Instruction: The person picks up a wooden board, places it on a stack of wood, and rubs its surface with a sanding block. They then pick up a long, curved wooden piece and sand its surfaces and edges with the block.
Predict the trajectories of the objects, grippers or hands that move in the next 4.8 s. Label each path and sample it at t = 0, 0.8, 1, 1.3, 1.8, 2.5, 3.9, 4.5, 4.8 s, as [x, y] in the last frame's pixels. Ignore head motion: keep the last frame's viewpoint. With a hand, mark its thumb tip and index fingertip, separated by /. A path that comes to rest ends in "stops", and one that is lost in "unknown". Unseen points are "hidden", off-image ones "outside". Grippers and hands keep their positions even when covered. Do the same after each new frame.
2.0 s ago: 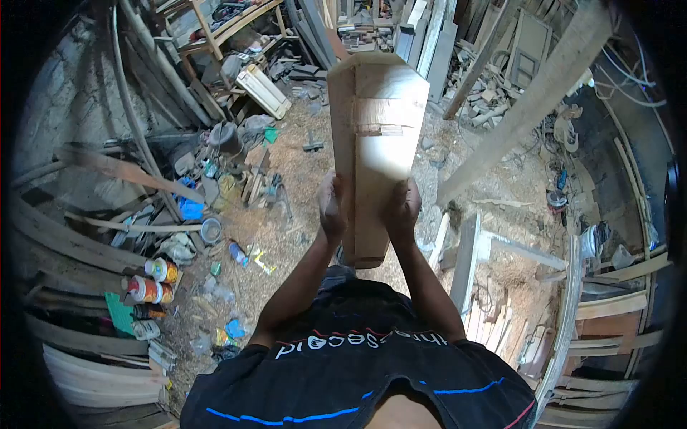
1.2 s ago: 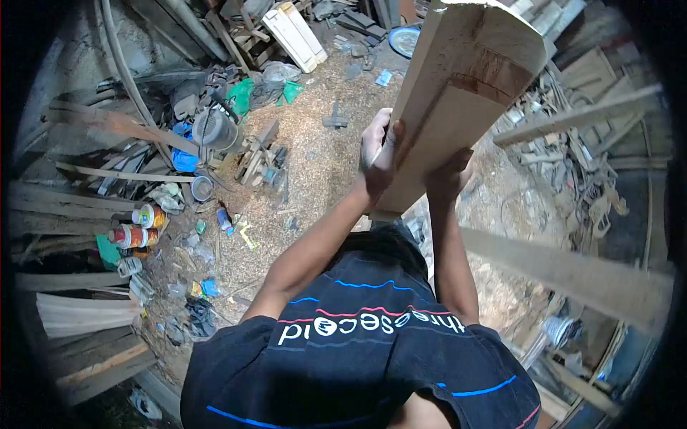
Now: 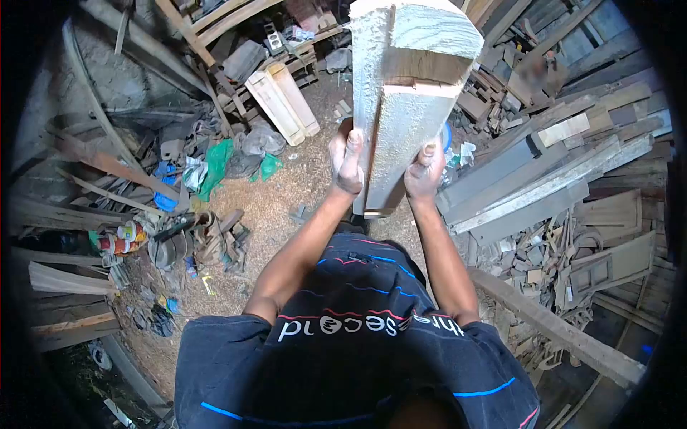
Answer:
pale notched wooden board: [397, 123] [361, 43] [346, 46] [325, 60] [308, 76] [306, 82] stops
left hand: [358, 137]/[368, 126] [338, 46]/[340, 44] [331, 55]/[331, 58] [316, 62]/[315, 64] [302, 81]/[298, 80] [300, 86]/[298, 85] stops
right hand: [428, 156]/[417, 123] [379, 52]/[371, 50] [363, 41]/[354, 43] [342, 59]/[336, 60] [317, 75]/[316, 74] [314, 77]/[313, 78] stops

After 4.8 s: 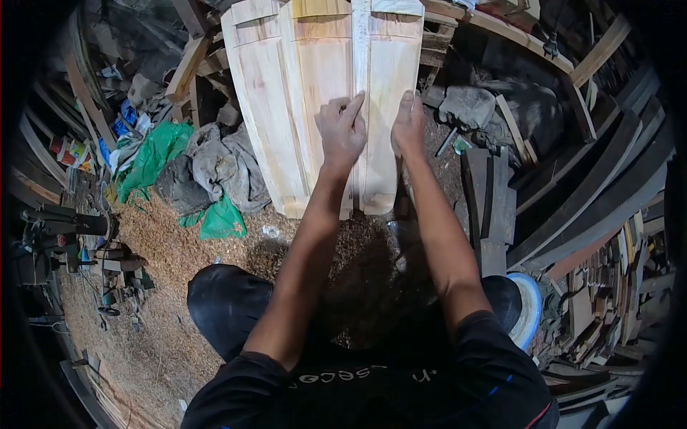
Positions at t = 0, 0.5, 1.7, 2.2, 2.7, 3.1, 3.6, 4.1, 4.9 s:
left hand: [357, 113]/[363, 95] [347, 114]/[333, 87] [300, 151]/[291, 113] unknown
right hand: [405, 94]/[401, 101] [394, 98]/[410, 92] [405, 150]/[436, 118] unknown

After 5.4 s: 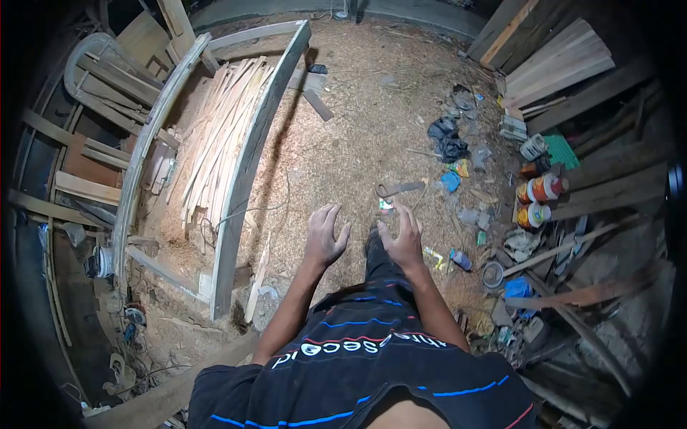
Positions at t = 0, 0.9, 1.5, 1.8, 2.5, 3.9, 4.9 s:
left hand: [347, 224]/[338, 203] [361, 37]/[352, 29] outside outside outside outside [183, 11]/[178, 14]
right hand: [381, 224]/[397, 202] [382, 33]/[390, 24] outside outside outside outside [180, 10]/[175, 12]

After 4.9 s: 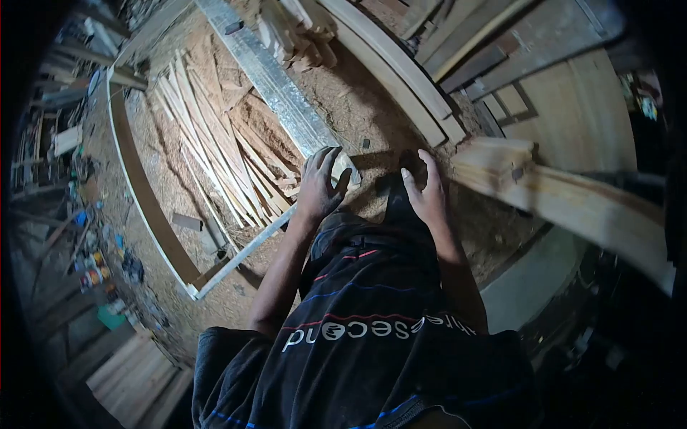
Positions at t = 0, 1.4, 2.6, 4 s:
left hand: [347, 172]/[339, 147] outside outside [318, 17]/[298, 21]
right hand: [404, 173]/[421, 151] outside outside [315, 15]/[318, 15]

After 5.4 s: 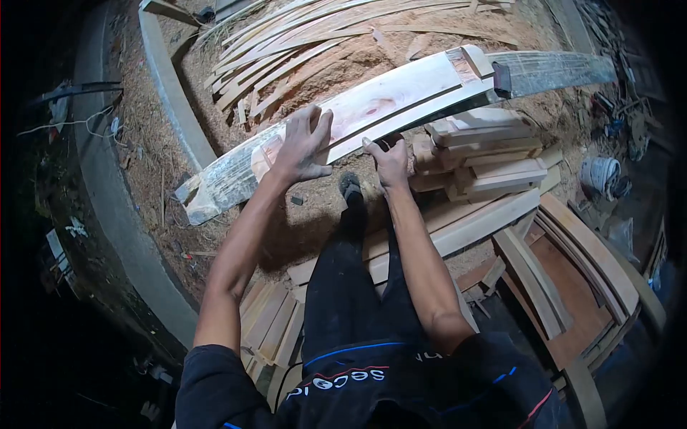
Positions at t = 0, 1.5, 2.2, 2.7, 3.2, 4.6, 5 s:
notched wooden board with reddish marks: [374, 113] [383, 114] [398, 106] [398, 102] [381, 109] [389, 108] [387, 110]
dark sanding block: [501, 78] [501, 78] [498, 80] [498, 74] [471, 62] [476, 85] [471, 68]
left hand: [336, 173]/[327, 111] [412, 130]/[375, 81] [488, 80]/[474, 52] [486, 72]/[476, 51] [439, 77]/[431, 60] [448, 74]/[442, 59] [445, 73]/[438, 59]
right hand: [360, 141]/[374, 130] [432, 90]/[438, 67] [496, 77]/[504, 62] [502, 72]/[510, 55] [470, 63]/[471, 46] [475, 83]/[476, 66] [470, 68]/[468, 52]

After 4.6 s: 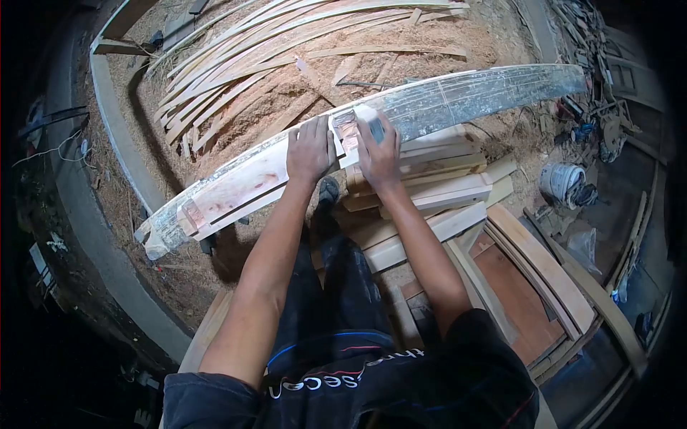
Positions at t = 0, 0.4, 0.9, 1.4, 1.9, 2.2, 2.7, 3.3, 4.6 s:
notched wooden board with reddish marks: [279, 169] [278, 170] [276, 167] [278, 170] [279, 169] [277, 172] [274, 171] [274, 174] [265, 180]
dark sanding block: [375, 131] [368, 111] [373, 130] [376, 136] [375, 137] [365, 115] [369, 130] [363, 116] [357, 112]
left hand: [330, 133]/[325, 116] [329, 132]/[324, 115] [331, 134]/[323, 117] [330, 135]/[324, 117] [329, 131]/[324, 114] [329, 133]/[324, 116] [329, 133]/[323, 117] [330, 133]/[324, 116] [308, 148]/[296, 130]
right hand: [361, 138]/[361, 120] [356, 122]/[353, 105] [362, 143]/[362, 127] [364, 146]/[361, 128] [362, 144]/[360, 127] [355, 122]/[352, 104] [361, 139]/[359, 123] [350, 117]/[354, 98] [351, 111]/[355, 90]

